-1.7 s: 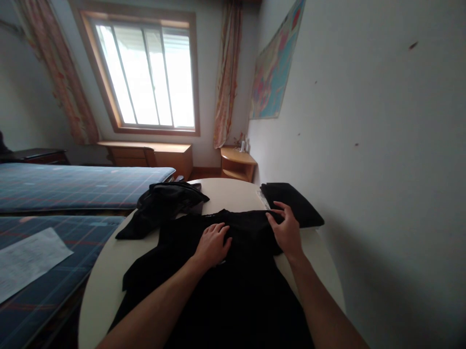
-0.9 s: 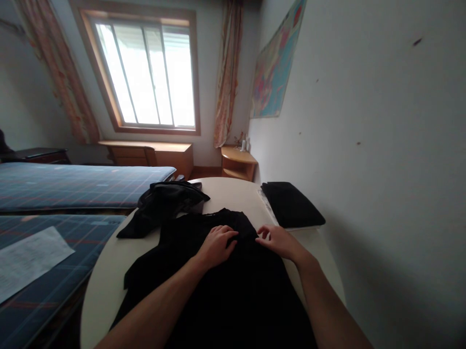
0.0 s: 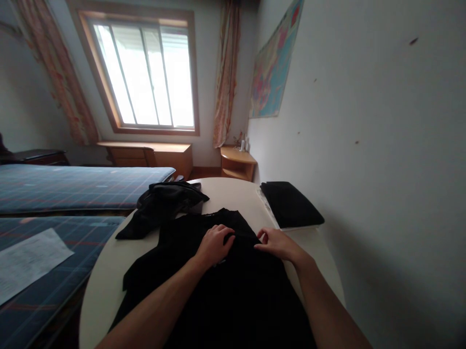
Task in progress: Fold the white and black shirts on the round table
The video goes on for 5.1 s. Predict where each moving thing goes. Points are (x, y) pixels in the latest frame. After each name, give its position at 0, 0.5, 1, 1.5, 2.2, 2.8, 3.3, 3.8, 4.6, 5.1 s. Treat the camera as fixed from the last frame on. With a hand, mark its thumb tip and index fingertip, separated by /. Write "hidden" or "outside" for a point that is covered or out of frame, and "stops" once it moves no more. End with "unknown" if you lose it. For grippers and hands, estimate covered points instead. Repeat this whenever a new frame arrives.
left hand: (234, 236)/(235, 234) (234, 234)/(237, 230) (234, 232)/(237, 232) (229, 239)/(236, 231) (232, 234)/(235, 228) (231, 236)/(235, 230) (235, 242)/(238, 231) (236, 244)/(238, 232) (238, 245)/(239, 232) (230, 239)/(232, 228)
right hand: (256, 247)/(259, 240) (279, 258)/(264, 255) (277, 262)/(267, 260) (249, 268)/(246, 256) (238, 241)/(236, 228) (233, 219)/(232, 218) (243, 210)/(243, 209) (248, 220)/(252, 218) (253, 227)/(255, 222) (235, 232)/(239, 220)

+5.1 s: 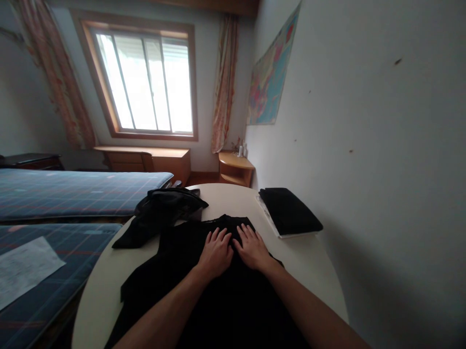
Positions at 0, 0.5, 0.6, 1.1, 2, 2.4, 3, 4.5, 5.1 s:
black T-shirt with white and yellow print: (222, 285) (235, 285) (234, 285) (224, 282) (216, 283) (217, 285) (218, 288) (215, 281) (216, 280)
left hand: (230, 248)/(232, 235) (246, 247)/(246, 235) (240, 243)/(239, 232) (191, 242)/(188, 231) (170, 228)/(165, 221) (190, 221)/(192, 218) (185, 236)/(186, 230) (188, 231)/(185, 225) (194, 237)/(196, 226)
right hand: (234, 240)/(238, 228) (251, 240)/(255, 228) (251, 239)/(256, 228) (235, 230)/(238, 222) (235, 227)/(243, 218) (232, 226)/(232, 219) (191, 279)/(189, 270) (197, 218)/(191, 214) (200, 232)/(198, 222)

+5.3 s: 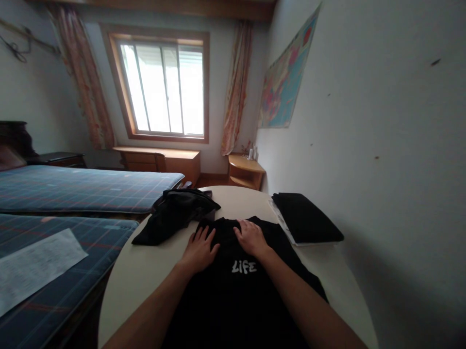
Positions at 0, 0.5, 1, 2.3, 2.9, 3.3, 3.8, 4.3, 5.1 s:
black T-shirt with white and yellow print: (232, 285) (232, 284) (231, 281) (234, 284) (240, 284) (239, 290) stops
left hand: (217, 245)/(215, 231) (207, 233)/(207, 226) (204, 231)/(208, 222) (227, 249)/(224, 232) (224, 245)/(221, 230) (267, 273)/(269, 251) (265, 272)/(268, 251) (260, 255)/(264, 243) (258, 235)/(256, 224)
right hand: (235, 229)/(236, 221) (228, 223)/(228, 222) (226, 216)/(221, 208) (241, 226)/(242, 222) (254, 226)/(253, 221) (290, 252)/(290, 248) (293, 259)/(292, 252) (274, 281)/(266, 270) (266, 275)/(261, 267)

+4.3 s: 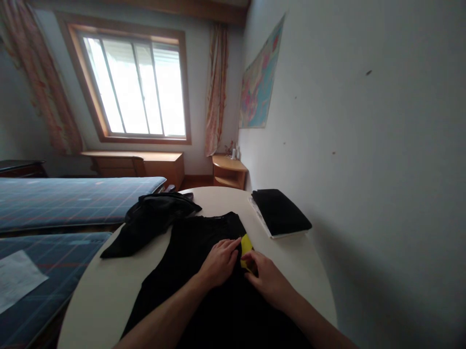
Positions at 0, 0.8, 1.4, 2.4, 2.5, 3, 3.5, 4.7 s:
left hand: (237, 251)/(241, 239) (237, 231)/(235, 221) (228, 233)/(228, 226) (183, 235)/(184, 226) (180, 236)/(181, 227) (221, 270)/(240, 263) (224, 264)/(235, 269) (215, 248)/(217, 250)
right hand: (249, 274)/(243, 264) (241, 269)/(237, 262) (233, 282)/(221, 277) (221, 239)/(225, 229) (222, 233)/(225, 223) (234, 219)/(233, 214) (232, 218)/(231, 215) (221, 226)/(231, 217)

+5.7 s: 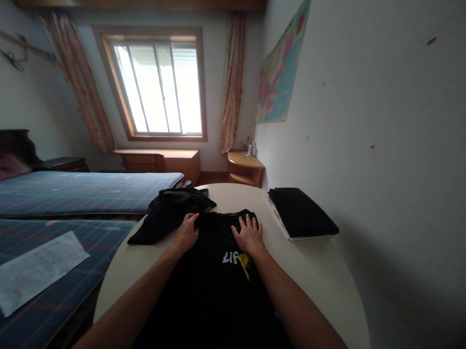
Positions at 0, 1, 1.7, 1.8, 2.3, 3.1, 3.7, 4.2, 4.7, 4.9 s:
black T-shirt with white and yellow print: (220, 281) (223, 279) (225, 276) (225, 276) (227, 278) (233, 278) (232, 274) (232, 273) (234, 277) (233, 278)
left hand: (195, 228)/(200, 214) (205, 231)/(202, 215) (207, 241)/(214, 219) (207, 241)/(216, 223) (204, 257)/(207, 246) (225, 277)/(233, 264) (210, 247)/(210, 245) (209, 247)/(215, 243) (212, 250)/(219, 241) (218, 254)/(219, 239)
right hand: (233, 226)/(241, 217) (217, 231)/(212, 221) (218, 207)/(217, 216) (215, 207)/(216, 218) (218, 220)/(221, 213) (230, 219)/(227, 214) (212, 215)/(215, 214) (220, 213)/(220, 210) (221, 243)/(222, 230) (224, 240)/(224, 227)

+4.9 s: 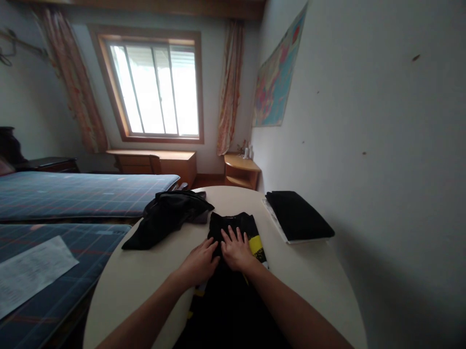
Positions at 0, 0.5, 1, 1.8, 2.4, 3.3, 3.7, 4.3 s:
black T-shirt with white and yellow print: (232, 283) (234, 271) (235, 256) (237, 261) (236, 259) (245, 270) (247, 276) (246, 277)
left hand: (217, 259)/(217, 244) (219, 247)/(216, 236) (215, 251)/(216, 247) (217, 260)/(220, 241) (217, 264)/(222, 245) (228, 285)/(239, 262) (224, 295)/(234, 260) (222, 255)/(227, 247)
right hand: (222, 244)/(222, 230) (228, 228)/(229, 217) (232, 214)/(233, 207) (233, 225)/(234, 215) (232, 221)/(233, 214) (271, 268)/(271, 266) (273, 278)/(273, 279) (244, 331)/(230, 322)

